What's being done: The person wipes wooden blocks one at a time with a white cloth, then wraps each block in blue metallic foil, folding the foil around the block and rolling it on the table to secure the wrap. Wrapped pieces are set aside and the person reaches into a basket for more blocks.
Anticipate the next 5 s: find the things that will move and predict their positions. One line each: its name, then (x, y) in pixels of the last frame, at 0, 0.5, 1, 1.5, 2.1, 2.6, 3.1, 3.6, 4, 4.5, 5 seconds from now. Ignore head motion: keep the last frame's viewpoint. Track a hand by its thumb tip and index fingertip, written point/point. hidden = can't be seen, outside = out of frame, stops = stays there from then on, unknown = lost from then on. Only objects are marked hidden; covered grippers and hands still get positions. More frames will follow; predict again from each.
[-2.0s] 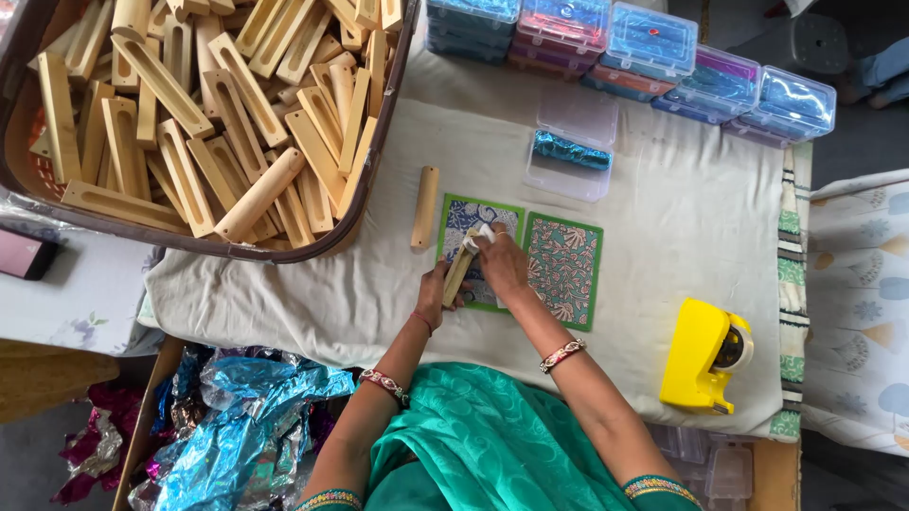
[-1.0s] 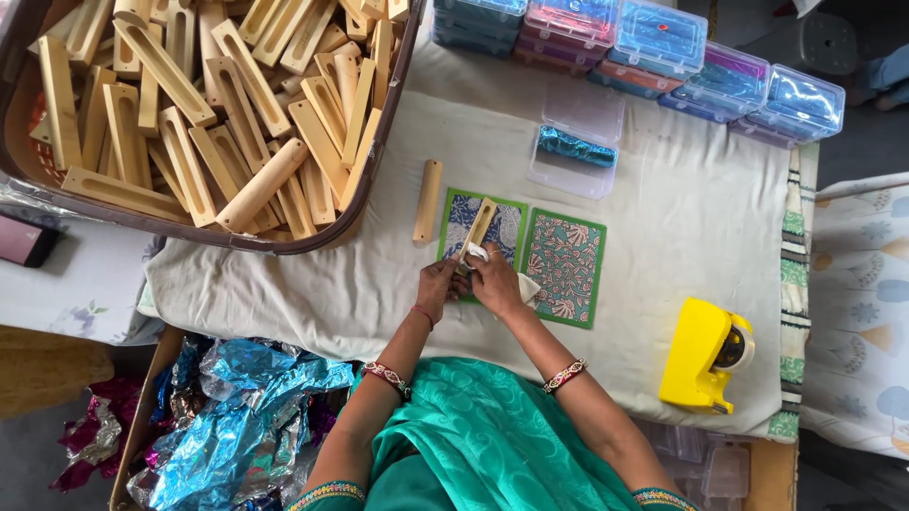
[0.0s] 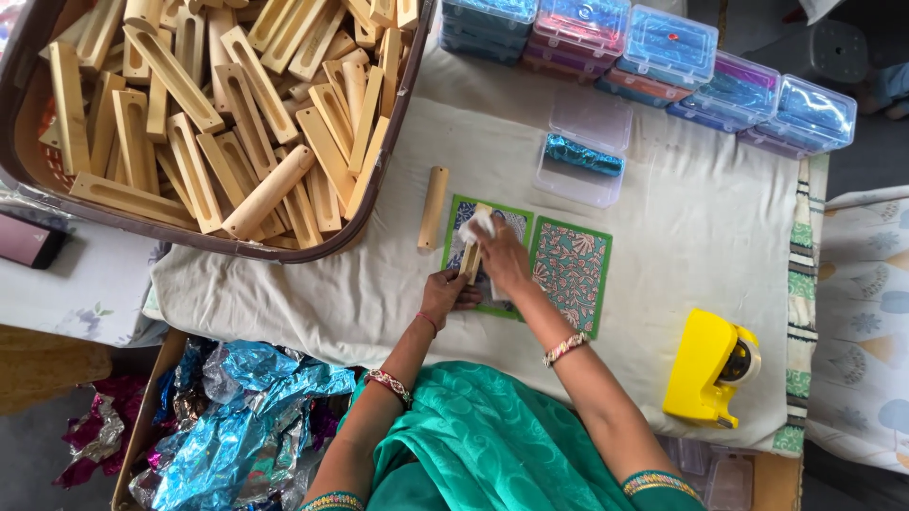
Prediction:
slotted wooden block: (474, 247) (477, 243) (477, 239) (464, 268) (461, 263) (484, 274) (501, 277) (498, 267) (504, 267) (472, 270) (470, 270)
white cloth: (477, 227) (480, 245) (474, 274) (464, 303) (472, 308) (497, 267) (519, 268) (524, 258) (514, 261) (568, 274) (559, 273)
left hand: (468, 272)/(473, 277) (459, 265)/(469, 276) (458, 267)/(467, 274) (457, 260)/(470, 273) (456, 258)/(467, 262) (479, 265)/(489, 269) (508, 296)/(500, 260) (478, 251)/(506, 273) (485, 257)/(498, 293) (461, 261)/(472, 277) (470, 265)/(472, 279)
right hand: (479, 241)/(469, 222) (480, 260)/(478, 238) (471, 287)/(471, 269) (454, 316)/(460, 302) (465, 326)/(461, 307) (495, 274)/(491, 256) (526, 238)/(522, 243) (520, 247)/(524, 234) (504, 275)/(509, 254) (603, 232)/(595, 230) (564, 287)/(594, 277)

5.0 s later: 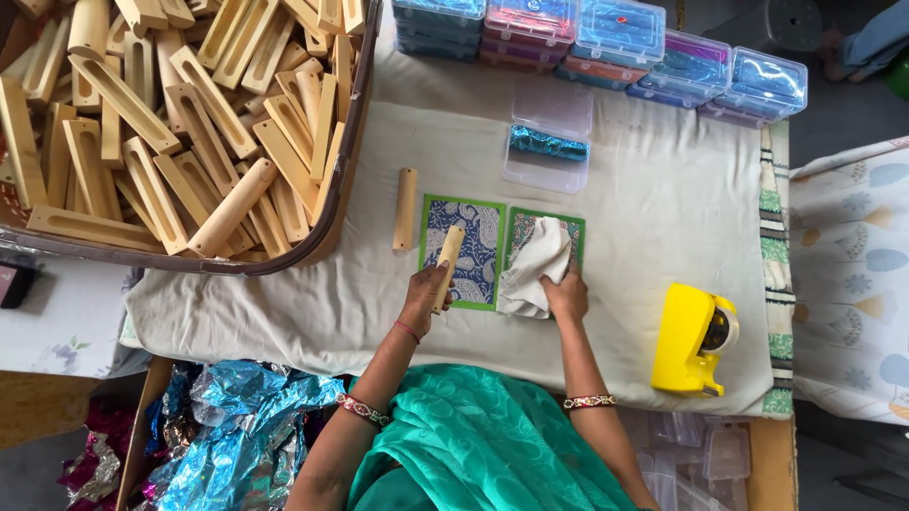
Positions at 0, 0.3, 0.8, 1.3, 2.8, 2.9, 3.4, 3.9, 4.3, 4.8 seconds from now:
slotted wooden block: (446, 268) (445, 268) (444, 267) (446, 267) (472, 256) (466, 277) (482, 277) (486, 274) (454, 258) (450, 266)
white cloth: (537, 264) (546, 251) (533, 252) (535, 244) (457, 260) (475, 236) (491, 247) (519, 236) (468, 279) (460, 305)
left hand: (446, 263)/(449, 277) (444, 264)/(448, 279) (443, 263)/(447, 276) (443, 262)/(450, 273) (436, 251)/(473, 271) (445, 252)/(478, 281) (486, 274)/(486, 296) (476, 268)/(491, 278) (441, 256)/(453, 253) (441, 260)/(438, 251)
right hand: (543, 277)/(572, 265) (558, 257)/(562, 249) (542, 266)/(555, 222) (542, 271)/(545, 258) (459, 284)/(453, 254) (468, 255)/(471, 231) (485, 253)/(496, 242) (518, 230)/(515, 229) (462, 295)/(467, 272) (471, 328)/(447, 312)

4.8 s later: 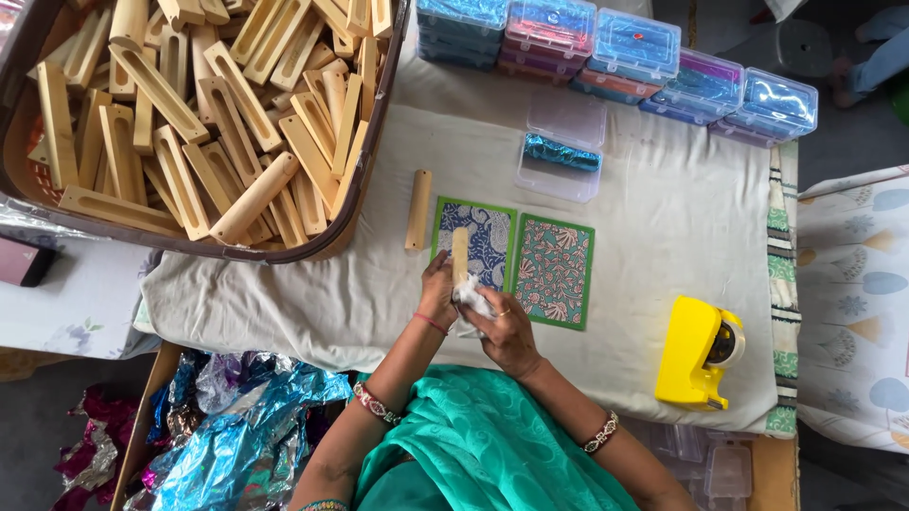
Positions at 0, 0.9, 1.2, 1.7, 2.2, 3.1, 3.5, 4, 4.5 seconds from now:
slotted wooden block: (460, 264) (461, 265) (462, 265) (462, 267) (463, 255) (461, 261) (468, 260) (484, 274) (487, 260)
white cloth: (473, 299) (491, 247) (470, 255) (475, 245) (457, 294) (467, 234) (479, 226) (516, 243) (529, 267)
left hand: (451, 257)/(448, 249) (441, 253)/(465, 261) (450, 262)/(462, 268) (455, 263)/(463, 269) (452, 263)/(458, 263) (459, 284)/(458, 259) (461, 291)/(462, 264) (473, 272)/(484, 281) (473, 260)/(482, 273)
right hand: (482, 323)/(460, 306) (493, 262)/(488, 243) (483, 276)/(468, 252) (491, 259)/(477, 244) (467, 301)/(456, 283) (468, 249)/(467, 224) (484, 242)/(475, 216) (506, 231)/(505, 233) (527, 244)/(523, 251)

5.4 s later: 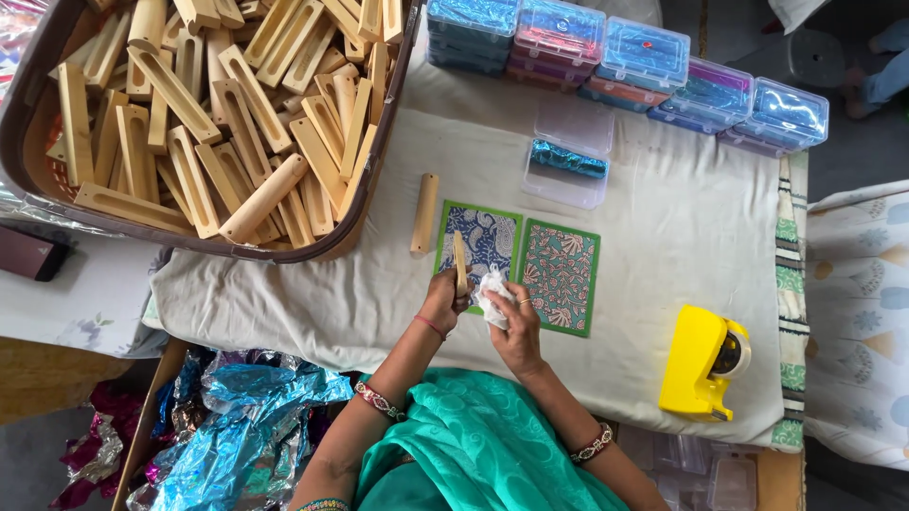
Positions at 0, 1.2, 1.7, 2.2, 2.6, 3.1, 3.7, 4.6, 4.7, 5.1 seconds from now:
slotted wooden block: (460, 265) (460, 260) (461, 257) (474, 272) (470, 270) (474, 264) (476, 274) (496, 268) (491, 271) (503, 268)
white cloth: (494, 297) (470, 234) (468, 278) (490, 296) (489, 254) (494, 281) (495, 264) (493, 276) (511, 269) (521, 269)
left hand: (458, 268)/(470, 268) (447, 279)/(456, 268) (453, 282)/(458, 273) (450, 279)/(459, 276) (458, 295)/(460, 275) (452, 282)/(453, 268) (461, 291)/(458, 283) (473, 286)/(457, 251) (470, 284)/(457, 250) (503, 279)/(494, 236)
right hand: (491, 317)/(483, 292) (480, 249)/(469, 232) (475, 291)/(463, 272) (483, 304)/(483, 287) (493, 271)/(481, 250) (489, 293)/(488, 273) (490, 261)/(493, 244) (483, 285)/(485, 261) (500, 270)/(503, 255) (512, 275)/(518, 260)

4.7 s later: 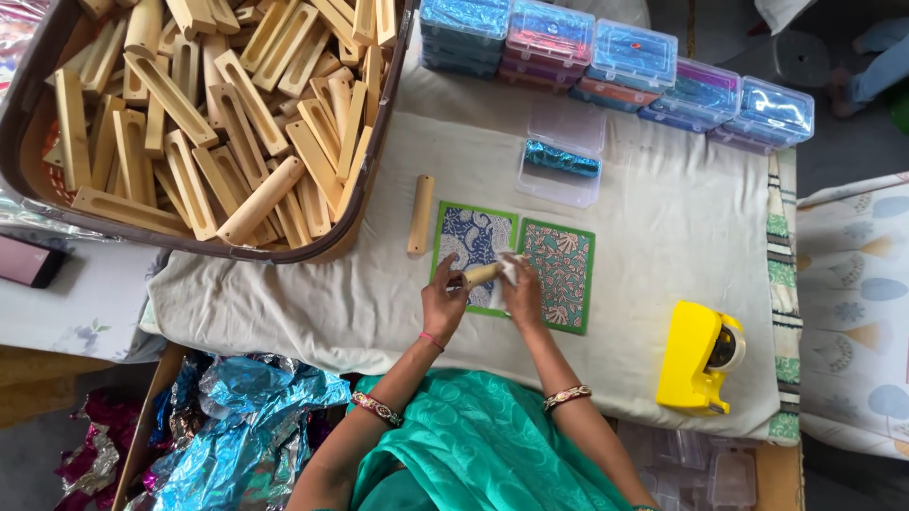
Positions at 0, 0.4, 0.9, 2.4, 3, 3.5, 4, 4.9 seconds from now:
slotted wooden block: (487, 271) (499, 268) (487, 276) (491, 238) (597, 268) (626, 283) stops
slotted wooden block: (420, 214) (420, 214) (420, 214) (425, 220) (480, 253) (495, 257) stops
white cloth: (507, 270) (517, 269) (499, 281) (478, 259) (587, 312) (555, 282) (507, 245) (498, 263)
left hand: (467, 285)/(454, 252) (499, 279)/(489, 236) (482, 287)/(482, 257) (426, 249)/(413, 235) (467, 270)/(474, 262) (484, 293)/(475, 261) (479, 291)/(470, 259) (476, 291)/(473, 262)
right hand: (496, 271)/(499, 256) (508, 274)/(514, 260) (497, 268)/(496, 259) (461, 252)/(494, 241) (579, 294)/(594, 289) (555, 272)/(566, 247) (500, 262)/(510, 240) (508, 277)/(503, 253)

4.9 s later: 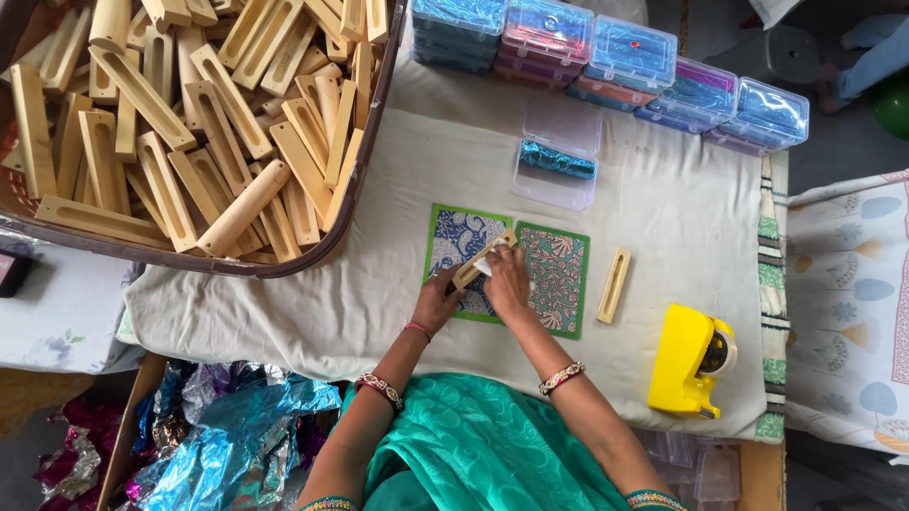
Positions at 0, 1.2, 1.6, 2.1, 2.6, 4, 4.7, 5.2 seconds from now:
slotted wooden block: (483, 261) (486, 261) (477, 262) (482, 263) (484, 262) (478, 259) (487, 284) (464, 271)
white cloth: (486, 264) (478, 290) (493, 247) (496, 261) (477, 273) (465, 271) (504, 264) (474, 312)
left hand: (463, 293)/(460, 264) (460, 294)/(460, 265) (460, 294)/(457, 267) (462, 295)/(459, 268) (462, 294)/(458, 265) (456, 291)/(463, 284) (481, 280)/(487, 297) (458, 266)/(465, 278)
right hand: (496, 278)/(491, 254) (479, 283)/(479, 262) (496, 260)/(488, 233) (500, 281)/(489, 252) (481, 286)/(482, 261) (462, 286)/(460, 260) (504, 249)/(499, 255) (473, 318)/(471, 291)

